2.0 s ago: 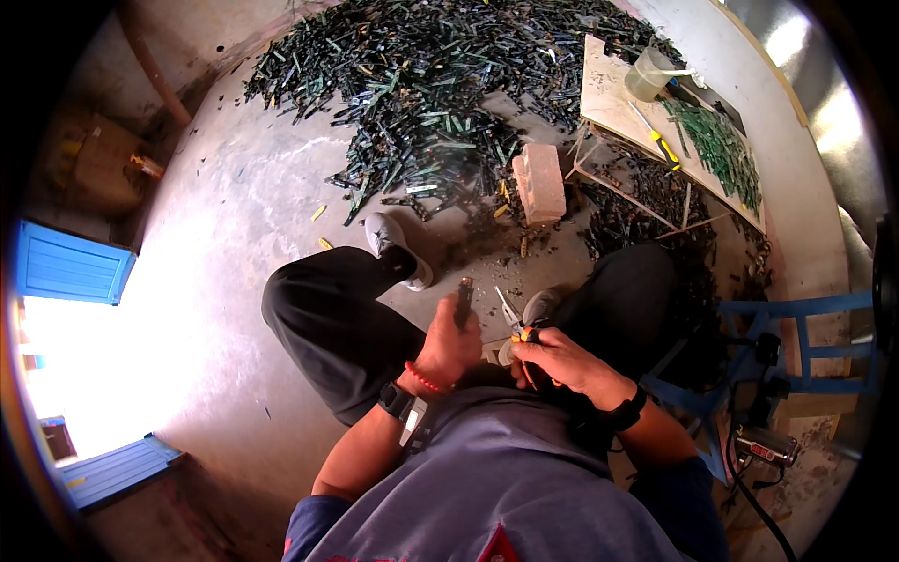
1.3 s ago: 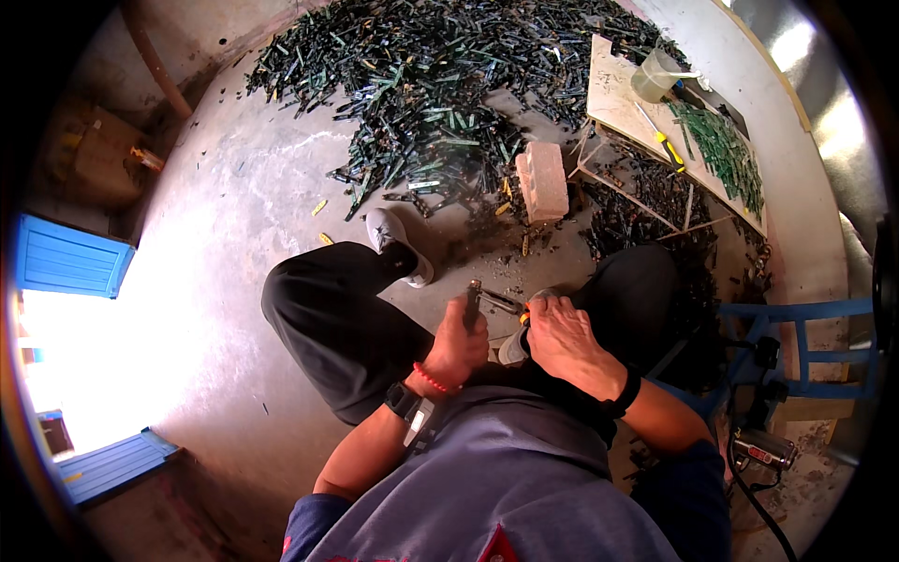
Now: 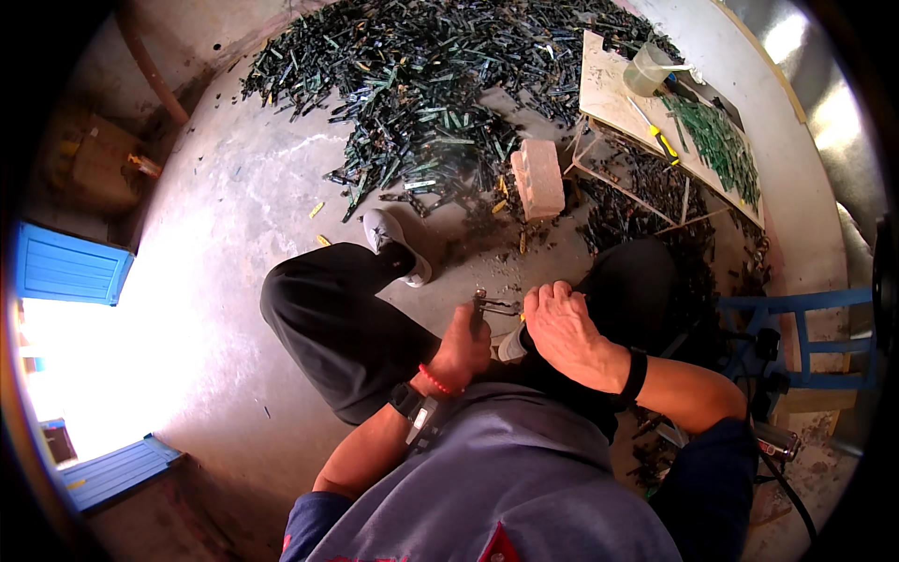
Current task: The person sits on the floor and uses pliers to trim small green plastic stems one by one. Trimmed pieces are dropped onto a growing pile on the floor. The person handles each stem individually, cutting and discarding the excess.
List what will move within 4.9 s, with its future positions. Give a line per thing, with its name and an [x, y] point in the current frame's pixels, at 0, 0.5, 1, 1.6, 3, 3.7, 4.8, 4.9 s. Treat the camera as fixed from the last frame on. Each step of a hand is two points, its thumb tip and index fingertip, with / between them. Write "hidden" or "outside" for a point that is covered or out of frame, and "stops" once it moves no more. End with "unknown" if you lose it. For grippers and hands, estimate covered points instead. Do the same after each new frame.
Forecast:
orange and black needle-nose pliers: [524, 311] [534, 303] [535, 305] [536, 319] [495, 334] stops
small dark green plastic strip: [478, 312] [488, 315] [491, 319] [496, 321] [469, 304] stops
left hand: [469, 302]/[478, 338] [482, 305]/[486, 340] [489, 310]/[488, 342] [494, 313]/[489, 344] [465, 297]/[468, 326] stops
right hand: [545, 315]/[548, 302] [556, 306]/[556, 286] [559, 303]/[551, 277] [559, 319]/[555, 296] [497, 340]/[471, 345] [496, 342]/[484, 354] [492, 339]/[477, 357] [493, 336]/[474, 356]

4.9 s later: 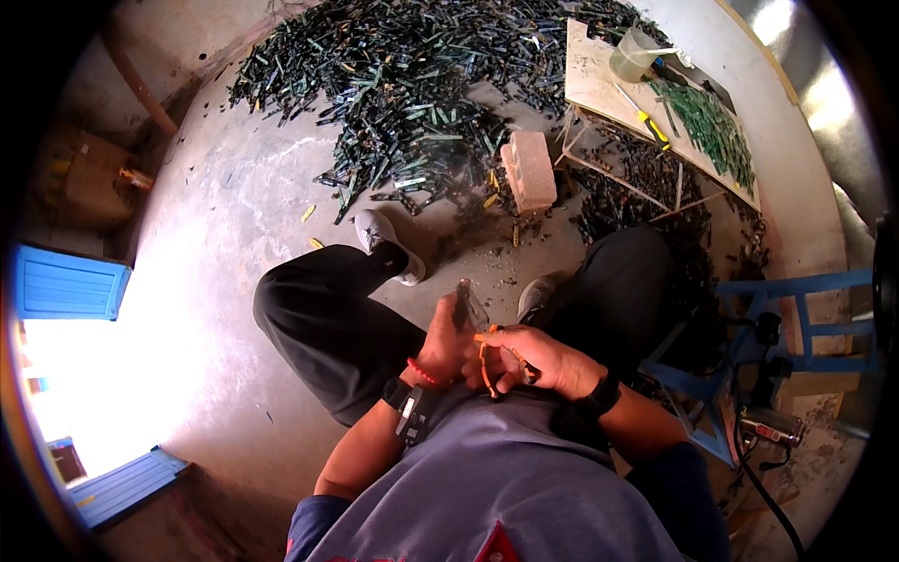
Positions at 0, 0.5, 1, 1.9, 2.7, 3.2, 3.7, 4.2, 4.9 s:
orange and black needle-nose pliers: [487, 329] [487, 328] [492, 328] [506, 327] [516, 317] [517, 304] [496, 307] [490, 305] [497, 316]
right hand: [486, 332]/[468, 353] [486, 329]/[474, 352] [488, 336]/[483, 354] [510, 348]/[490, 345] [536, 332]/[538, 323] [543, 320]/[540, 316] [515, 322]/[517, 292] [505, 317]/[507, 301] [501, 328]/[505, 329]

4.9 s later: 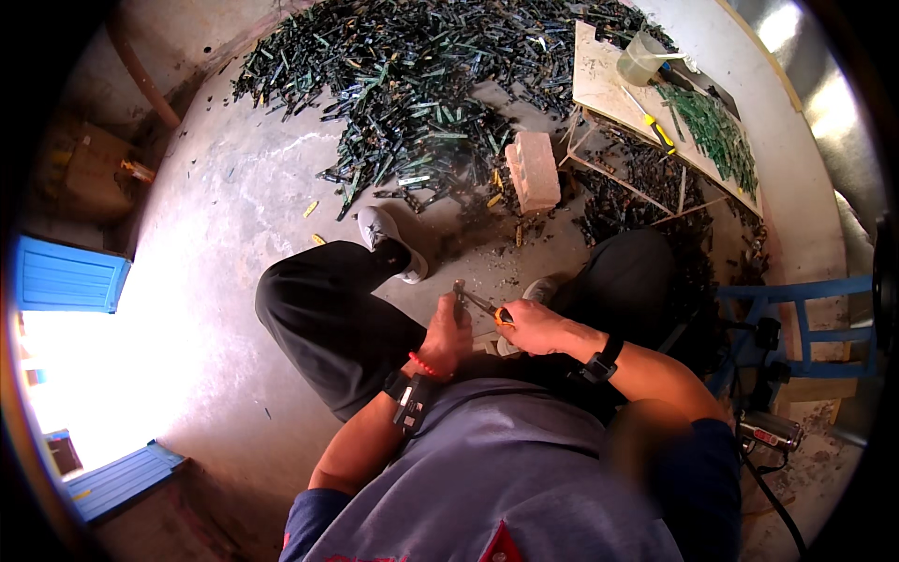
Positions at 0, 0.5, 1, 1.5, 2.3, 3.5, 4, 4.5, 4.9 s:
orange and black needle-nose pliers: [500, 315] [511, 308] [507, 302] [503, 299] [508, 300] [497, 307] [499, 312] [505, 303] [509, 296]
right hand: [504, 327]/[508, 329] [515, 323]/[523, 317] [523, 312]/[524, 305] [523, 310]/[523, 296] [527, 308]/[530, 297] [516, 321]/[515, 312] [505, 325]/[514, 319] [516, 307]/[520, 302] [522, 295]/[528, 290]

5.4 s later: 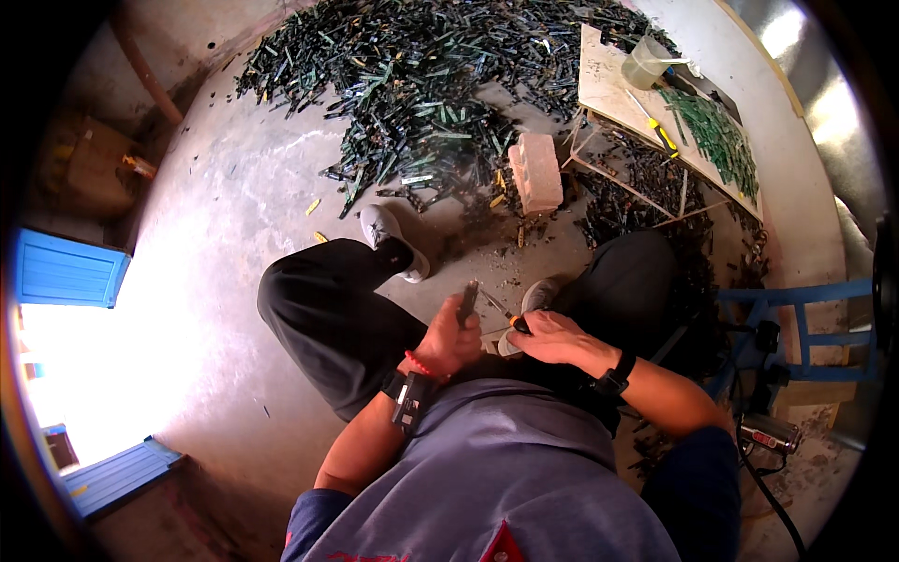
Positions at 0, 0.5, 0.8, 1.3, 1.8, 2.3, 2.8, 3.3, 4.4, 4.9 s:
orange and black needle-nose pliers: [513, 319] [508, 330] [486, 330] [476, 323] [476, 320] [475, 321] [478, 319] [497, 322] [478, 325] [483, 326]
right hand: [518, 335]/[530, 332] [522, 357]/[499, 355] [497, 351]/[467, 346] [488, 341]/[462, 346] [484, 332]/[462, 341] [482, 336]/[460, 344] [484, 328]/[467, 342] [505, 336]/[511, 352] [489, 339]/[465, 354] [493, 339]/[468, 352]

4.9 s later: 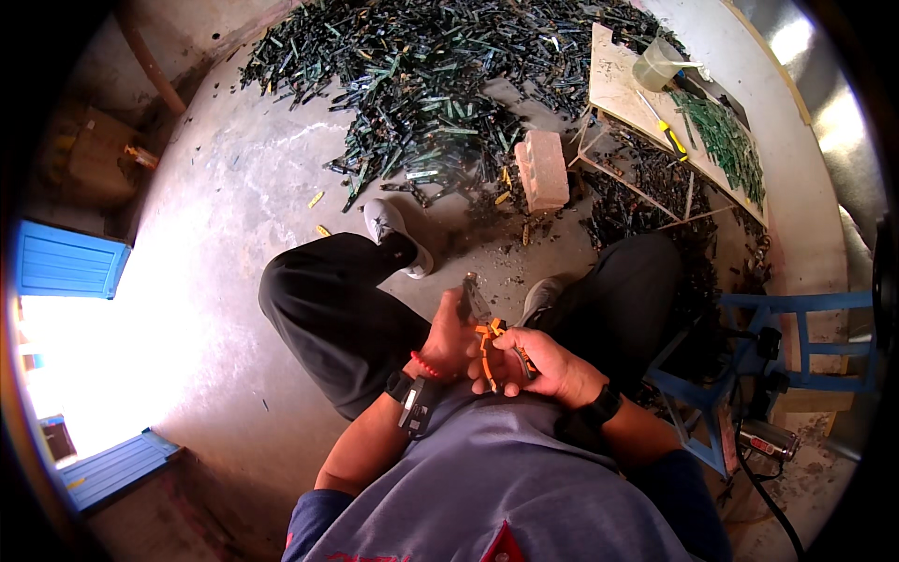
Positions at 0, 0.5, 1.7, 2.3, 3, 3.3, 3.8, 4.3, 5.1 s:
orange and black needle-nose pliers: [489, 326] [493, 322] [497, 318] [513, 316] [519, 320] stops
right hand: [499, 339]/[473, 351] [506, 335]/[478, 347] [507, 330]/[485, 340] [523, 336]/[523, 343] [530, 343]/[515, 347] [529, 343]/[530, 356] [530, 340]/[538, 334] [531, 339]/[538, 332] [540, 340]/[547, 331]

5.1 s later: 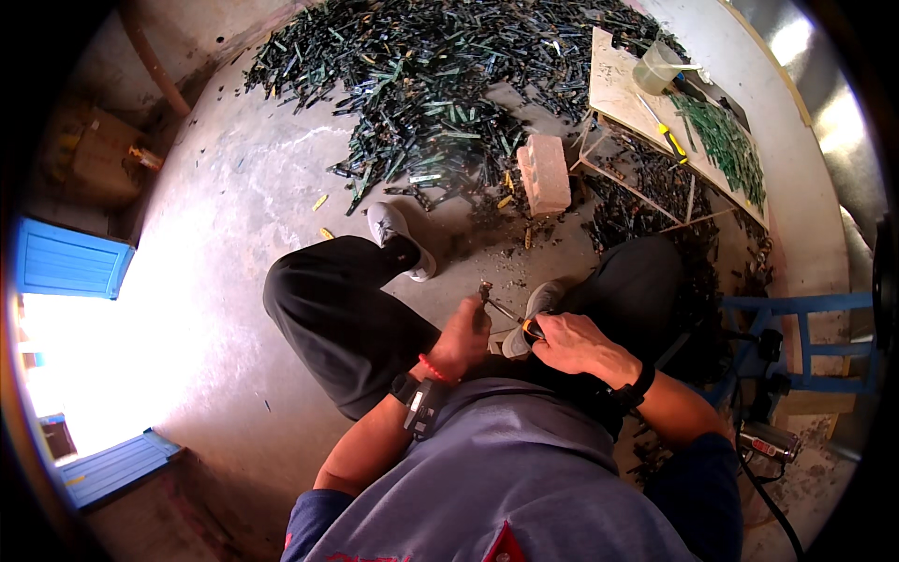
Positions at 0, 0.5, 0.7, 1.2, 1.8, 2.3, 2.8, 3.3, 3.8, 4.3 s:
orange and black needle-nose pliers: [525, 325] [523, 324] [518, 321] [520, 321] [519, 315] [504, 305] [517, 331] [540, 357] [535, 338] [550, 354]
small dark green plastic strip: [480, 305] [479, 307] [478, 304] [479, 305] [477, 301] [461, 299] [471, 312] [483, 341] [487, 319] [492, 335]
left hand: [477, 296]/[476, 333] [477, 296]/[476, 332] [476, 298]/[473, 331] [476, 298]/[473, 331] [476, 298]/[476, 325] [453, 287]/[466, 323] [460, 307]/[464, 336] [485, 358]/[479, 352] [475, 311]/[481, 343] [485, 356]/[490, 322]
right hand: [541, 342]/[549, 333] [540, 342]/[545, 334] [537, 339]/[543, 337] [531, 339]/[541, 346] [531, 333]/[533, 317] [521, 318]/[519, 305] [532, 347]/[536, 344] [560, 380]/[558, 381] [548, 360]/[558, 359] [564, 376]/[569, 378]

